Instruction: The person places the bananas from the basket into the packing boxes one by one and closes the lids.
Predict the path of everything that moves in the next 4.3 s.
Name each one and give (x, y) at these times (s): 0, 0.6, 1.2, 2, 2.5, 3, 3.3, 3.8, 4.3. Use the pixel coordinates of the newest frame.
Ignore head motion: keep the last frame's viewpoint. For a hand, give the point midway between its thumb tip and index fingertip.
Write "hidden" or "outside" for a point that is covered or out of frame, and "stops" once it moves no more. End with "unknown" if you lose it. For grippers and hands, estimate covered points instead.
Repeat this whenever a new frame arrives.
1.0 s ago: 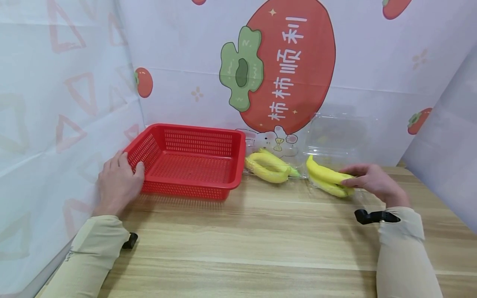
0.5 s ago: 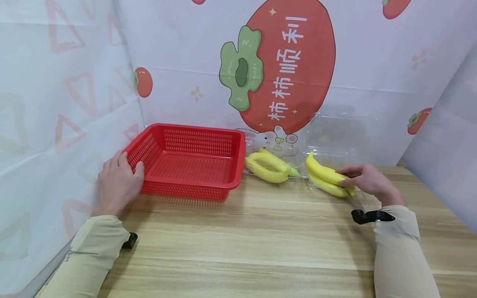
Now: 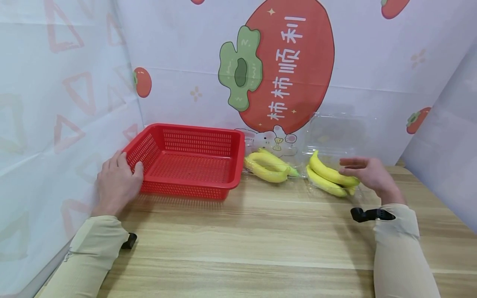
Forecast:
right hand: (340, 166) (340, 158) (348, 149) (367, 125) (373, 109) (344, 111) (343, 115) (359, 122) (386, 129)

